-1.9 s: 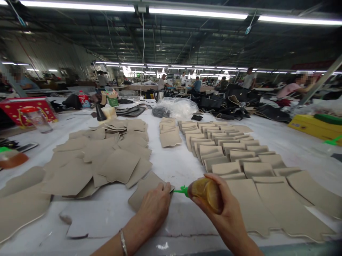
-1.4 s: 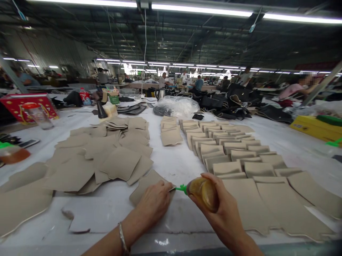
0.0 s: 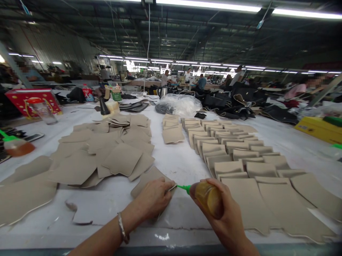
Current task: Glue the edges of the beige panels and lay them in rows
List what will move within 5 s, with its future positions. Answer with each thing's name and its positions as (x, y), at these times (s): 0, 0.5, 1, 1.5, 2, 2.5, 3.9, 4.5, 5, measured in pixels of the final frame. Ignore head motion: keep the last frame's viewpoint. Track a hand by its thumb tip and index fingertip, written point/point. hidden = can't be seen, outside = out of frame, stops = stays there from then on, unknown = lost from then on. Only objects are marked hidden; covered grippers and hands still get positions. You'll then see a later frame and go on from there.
glue bottle with green nozzle: (206, 197) (206, 199) (207, 200) (201, 217) (206, 211) (205, 212) (206, 203) (208, 197) (205, 209)
left hand: (168, 191)/(177, 188) (167, 191)/(177, 188) (167, 190)/(176, 184) stops
right hand: (200, 200)/(207, 183) (201, 198)/(207, 183) (203, 203)/(209, 188) (200, 216)/(206, 197) (202, 213)/(210, 195) (202, 216)/(209, 198) (203, 203)/(210, 188) (205, 196)/(212, 183) (203, 208)/(210, 193)

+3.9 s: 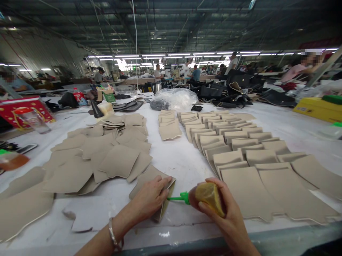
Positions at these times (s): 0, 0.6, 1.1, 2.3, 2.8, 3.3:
glue bottle with green nozzle: (206, 198) (207, 191) (205, 204) (213, 209) (233, 180) (245, 180)
left hand: (167, 188)/(174, 180) (167, 188)/(174, 181) (166, 188)/(173, 179) (165, 187)/(172, 178) (138, 187)/(136, 182) (136, 177)/(130, 184)
right hand: (202, 198)/(209, 181) (204, 191)/(211, 177) (202, 204)/(210, 187) (214, 203)/(211, 195) (235, 175)/(228, 167) (251, 172)/(242, 168)

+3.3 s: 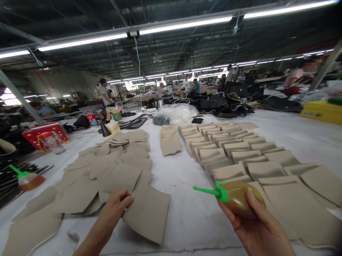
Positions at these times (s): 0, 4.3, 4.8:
left hand: (135, 196)/(130, 203) (149, 181)/(144, 173) (124, 206)/(124, 186)

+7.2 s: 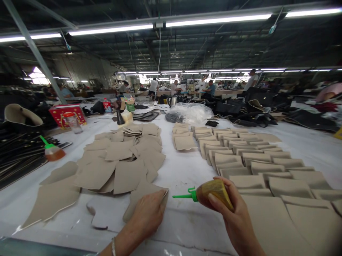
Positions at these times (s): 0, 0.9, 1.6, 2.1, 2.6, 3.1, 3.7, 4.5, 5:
glue bottle with green nozzle: (213, 193) (192, 191) (193, 194) (194, 195) (193, 204) (193, 210) (193, 215) (196, 198) (193, 208)
right hand: (211, 192)/(216, 180) (185, 193)/(192, 177) (188, 194)/(194, 180) (190, 196)/(195, 183) (188, 206)/(193, 189) (189, 212)/(193, 194) (190, 218)/(193, 197) (191, 204)/(196, 187) (190, 209)/(193, 190)

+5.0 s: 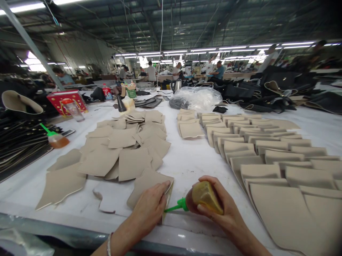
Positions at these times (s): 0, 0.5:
glue bottle with green nozzle: (203, 198) (206, 179)
right hand: (200, 200)/(203, 180) (199, 182)/(206, 167)

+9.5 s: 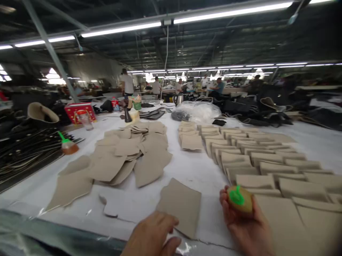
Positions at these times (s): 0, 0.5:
beige panel: (180, 206) (180, 199)
left hand: (180, 234)/(186, 218) (191, 214)/(190, 202)
right hand: (247, 197)/(234, 188) (241, 194)/(235, 189)

